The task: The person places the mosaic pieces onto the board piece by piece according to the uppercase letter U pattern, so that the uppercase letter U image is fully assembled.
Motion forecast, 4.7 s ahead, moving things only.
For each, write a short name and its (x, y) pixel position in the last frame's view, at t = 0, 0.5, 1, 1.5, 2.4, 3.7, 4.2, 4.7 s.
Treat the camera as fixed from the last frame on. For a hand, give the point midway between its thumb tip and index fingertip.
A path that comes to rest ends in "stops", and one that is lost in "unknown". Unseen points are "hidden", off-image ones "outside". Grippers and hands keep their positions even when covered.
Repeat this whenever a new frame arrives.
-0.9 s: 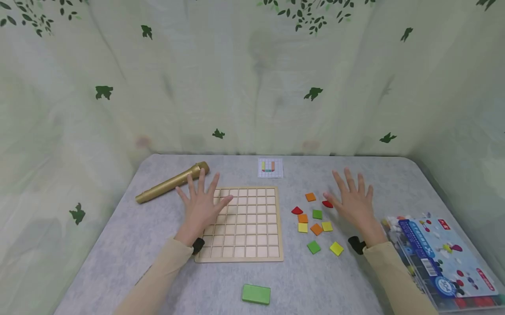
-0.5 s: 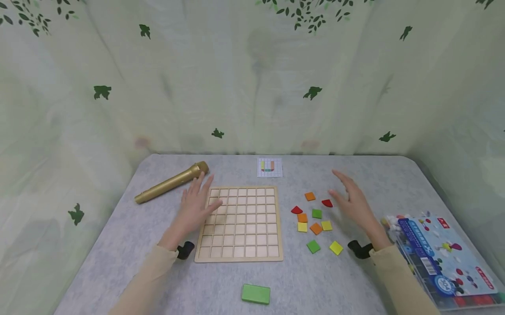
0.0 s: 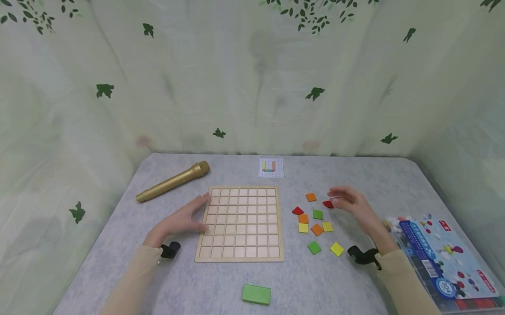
yellow square tile: (327, 227) (327, 227) (327, 227) (327, 226) (301, 209) (225, 200) stops
right hand: (323, 194) (320, 213) (320, 223) (319, 226) (292, 206) (219, 197) (218, 196) (228, 194)

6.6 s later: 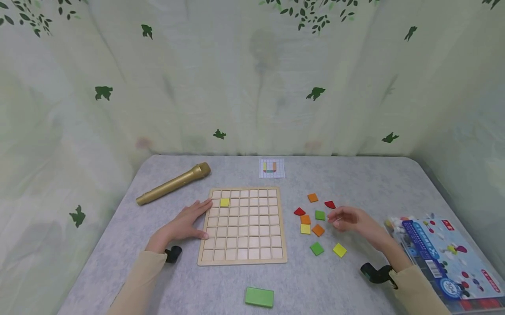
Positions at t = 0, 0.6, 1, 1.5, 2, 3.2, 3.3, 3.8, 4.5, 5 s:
yellow square tile: (339, 250) (339, 250) (339, 250) (339, 250) (322, 237) (246, 205) (242, 205) (228, 208) (223, 211) (223, 211)
right hand: (323, 220) (328, 239) (328, 247) (330, 249) (312, 233) (239, 202) (235, 202) (222, 205) (217, 207) (222, 203)

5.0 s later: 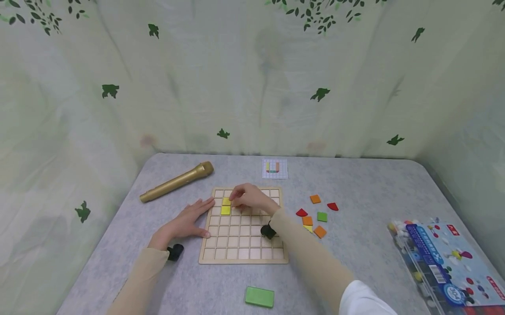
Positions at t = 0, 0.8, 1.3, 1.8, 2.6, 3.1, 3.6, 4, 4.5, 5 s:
yellow square tile: (309, 228) (309, 228) (309, 228) (309, 228) (308, 231) (307, 231) (295, 222) (281, 212) (261, 206) (239, 208)
right hand: (225, 202) (282, 196) (300, 205) (302, 218) (300, 230) (298, 230) (286, 220) (272, 211) (252, 204) (232, 205)

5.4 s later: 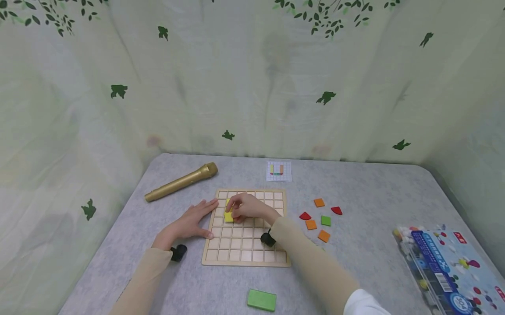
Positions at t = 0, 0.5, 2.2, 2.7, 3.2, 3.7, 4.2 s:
red quarter-circle tile: (305, 216) (305, 216) (305, 216) (305, 216) (304, 215) (303, 213) (287, 215)
right hand: (223, 212) (221, 217) (287, 201) (298, 209) (297, 214) (296, 212) (279, 212)

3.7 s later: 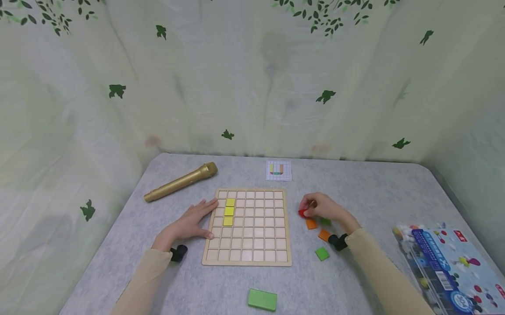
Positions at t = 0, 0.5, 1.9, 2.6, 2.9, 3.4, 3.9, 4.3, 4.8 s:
red quarter-circle tile: (303, 213) (287, 215) (227, 230) stops
right hand: (296, 211) (279, 212) (222, 226) (222, 228) (224, 225) (222, 228) (218, 235) (225, 226) (265, 208)

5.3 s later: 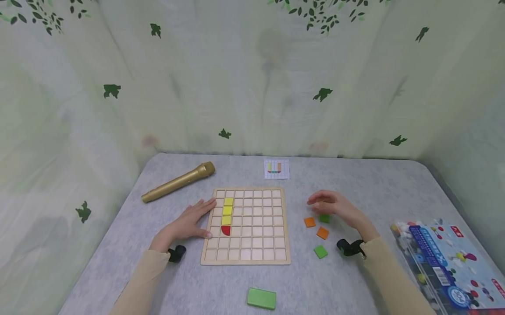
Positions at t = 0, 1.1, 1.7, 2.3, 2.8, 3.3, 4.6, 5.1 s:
green square tile: (324, 219) (323, 218) (322, 218) (300, 214) (265, 220) (242, 224) (235, 231) (235, 231)
right hand: (303, 203) (316, 216) (314, 216) (291, 211) (257, 216) (235, 221) (226, 219) (256, 208)

